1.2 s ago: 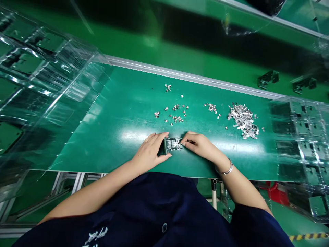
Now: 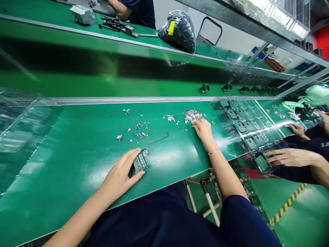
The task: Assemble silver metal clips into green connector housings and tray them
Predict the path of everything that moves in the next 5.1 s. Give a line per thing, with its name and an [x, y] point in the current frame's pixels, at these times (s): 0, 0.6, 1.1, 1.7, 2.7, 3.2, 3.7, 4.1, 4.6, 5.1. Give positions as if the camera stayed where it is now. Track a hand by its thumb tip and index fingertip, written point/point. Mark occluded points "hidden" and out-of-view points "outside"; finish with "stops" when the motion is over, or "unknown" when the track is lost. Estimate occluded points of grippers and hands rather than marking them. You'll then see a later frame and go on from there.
green connector housing: [141, 161] [141, 157] [139, 160] [140, 160] [181, 87] [189, 89] stops
green connector housing: hidden hidden hidden hidden hidden hidden outside [132, 166] [136, 161] [140, 157]
left hand: [142, 168]/[142, 150] [141, 161]/[144, 162] [137, 156]/[143, 150] [138, 153]/[143, 150] [88, 160]/[95, 160] outside outside [132, 177]/[134, 153] [118, 116]/[123, 116] [115, 113]/[118, 115]
right hand: [194, 125]/[192, 126] [145, 159]/[142, 158] [143, 152]/[141, 154] [143, 152]/[141, 153] [184, 76]/[184, 88] unknown

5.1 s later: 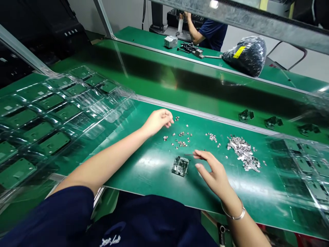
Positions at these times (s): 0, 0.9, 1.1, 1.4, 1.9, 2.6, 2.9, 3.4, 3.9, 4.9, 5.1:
left hand: [171, 118]/[172, 120] [180, 189]/[177, 193] [182, 179]/[182, 158] [180, 173]/[185, 158] [179, 177]/[184, 162] [179, 164]/[184, 160] [180, 167]/[182, 156] [177, 163]/[177, 165] [173, 163]/[175, 155] [179, 187]/[181, 191] [179, 186]/[177, 189]
right hand: [196, 164]/[193, 151] [181, 191]/[182, 194] [193, 176]/[193, 179] [187, 169]/[186, 170] [186, 168]/[185, 170] [184, 166]/[182, 167] [185, 162]/[183, 161] [183, 165]/[178, 164] [219, 146]/[217, 145] [180, 186]/[181, 183] [180, 186]/[183, 185]

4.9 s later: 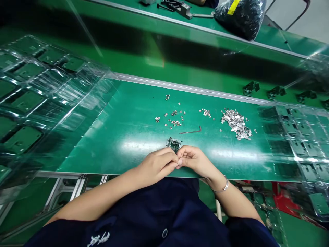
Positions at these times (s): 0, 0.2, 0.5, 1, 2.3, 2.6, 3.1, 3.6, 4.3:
green connector housing: [174, 145] [174, 145] [174, 145] [173, 148] [171, 151] [171, 151] [171, 148] [171, 145] [173, 145]
thin L-shaped hex key: [191, 132] [191, 132] [191, 132] [191, 132] [191, 132] [191, 132] [191, 132] [181, 139] [180, 142]
left hand: [176, 163]/[178, 167] [176, 162]/[174, 166] [175, 160]/[176, 164] [173, 155]/[177, 140] [170, 145]/[172, 145] [169, 143]/[168, 147] [169, 140]/[173, 134] [169, 153]/[169, 137] [168, 153]/[170, 137]
right hand: [176, 162]/[177, 160] [176, 163]/[179, 161] [177, 162]/[178, 161] [183, 146]/[181, 148] [176, 146]/[175, 148] [174, 145]/[173, 149] [180, 140]/[178, 142] [185, 138]/[183, 139] [182, 145]/[183, 148]

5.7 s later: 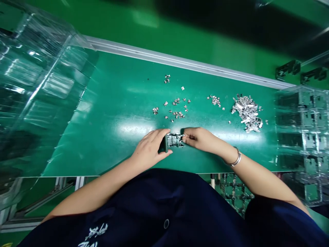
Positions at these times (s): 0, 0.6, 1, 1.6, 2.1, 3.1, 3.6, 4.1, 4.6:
thin L-shaped hex key: [183, 137] [182, 134] [198, 123] stops
left hand: [169, 148]/[170, 131] [168, 148]/[169, 132] [171, 152]/[165, 135] [168, 155]/[173, 130] [156, 143]/[161, 129] [161, 144]/[166, 135] [165, 143]/[169, 138] [170, 147]/[174, 143] [168, 141]/[176, 135]
right hand: [186, 140]/[188, 142] [185, 140]/[185, 142] [185, 144]/[182, 143] [247, 124]/[242, 123] [246, 122]/[243, 121] [242, 122]/[237, 120] [236, 125]/[233, 126] [181, 144]/[179, 147] [176, 140]/[174, 140]

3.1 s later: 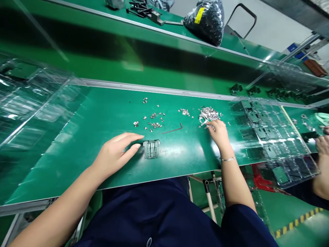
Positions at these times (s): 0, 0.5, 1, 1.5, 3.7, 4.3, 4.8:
green connector housing: [152, 149] [152, 149] [153, 150] [152, 150] [205, 83] stops
green connector housing: hidden hidden hidden hidden hidden outside [56, 155]
left hand: [138, 145]/[143, 139] [141, 143]/[146, 141] [146, 147]/[150, 144] [147, 146]/[154, 141] outside/[11, 132] outside [18, 151]/[76, 149]
right hand: [209, 125]/[206, 125] [203, 127]/[202, 129] [156, 144]/[155, 147] [153, 143]/[152, 144] unknown

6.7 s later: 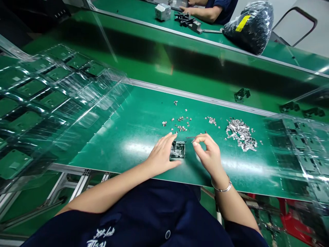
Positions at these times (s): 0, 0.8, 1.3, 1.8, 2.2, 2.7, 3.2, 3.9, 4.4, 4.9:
left hand: [180, 161]/[179, 139] [176, 158]/[179, 146] [173, 154]/[180, 143] [177, 147]/[179, 142] [178, 152]/[180, 142] [174, 147]/[174, 148] [168, 141]/[170, 141] [178, 162]/[182, 152] [176, 158]/[181, 148] [175, 158]/[180, 148]
right hand: [194, 143]/[194, 146] [181, 151]/[181, 153] [181, 149]/[180, 150] [180, 148]/[178, 150] [184, 148]/[181, 146] [178, 147]/[175, 147] [214, 128]/[213, 131] [185, 157]/[185, 161] [184, 150]/[183, 154] [184, 151]/[182, 153]

